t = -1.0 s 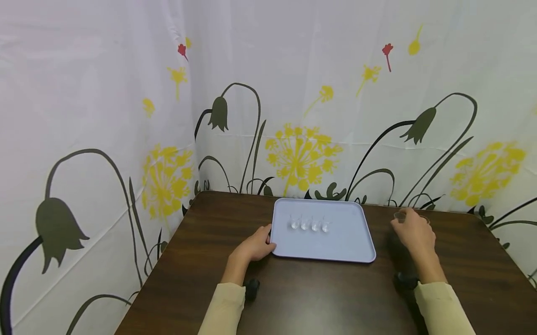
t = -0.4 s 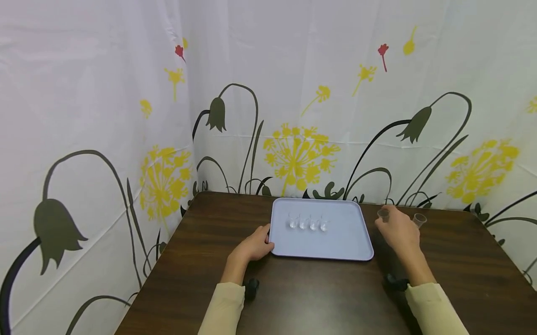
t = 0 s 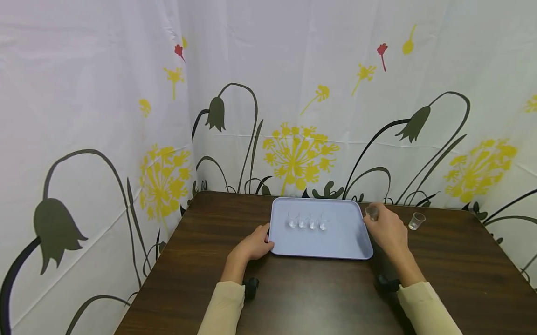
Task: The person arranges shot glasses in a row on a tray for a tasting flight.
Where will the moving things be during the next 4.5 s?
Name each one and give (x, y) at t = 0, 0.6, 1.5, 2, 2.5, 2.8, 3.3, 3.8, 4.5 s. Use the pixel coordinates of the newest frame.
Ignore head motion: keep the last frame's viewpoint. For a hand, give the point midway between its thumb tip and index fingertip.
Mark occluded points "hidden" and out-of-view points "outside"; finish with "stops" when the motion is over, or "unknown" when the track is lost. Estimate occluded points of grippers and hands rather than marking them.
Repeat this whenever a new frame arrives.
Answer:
clear shot glass: (372, 214) (354, 216) (337, 222) (335, 222) stops
right hand: (357, 210) (341, 211) (326, 218) (325, 217) (326, 218) (333, 222) (366, 213) (406, 207) (406, 215)

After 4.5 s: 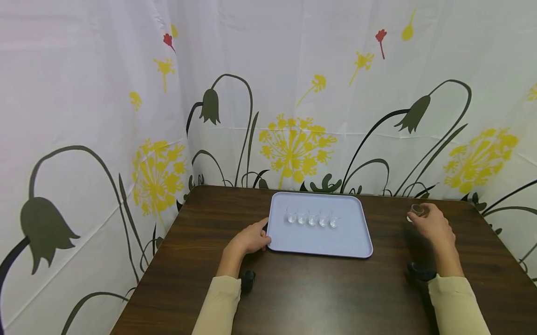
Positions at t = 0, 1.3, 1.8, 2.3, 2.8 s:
clear shot glass: (415, 213) (409, 211) (396, 210) (377, 213) (357, 219)
right hand: (405, 208) (397, 209) (382, 208) (363, 212) (345, 217)

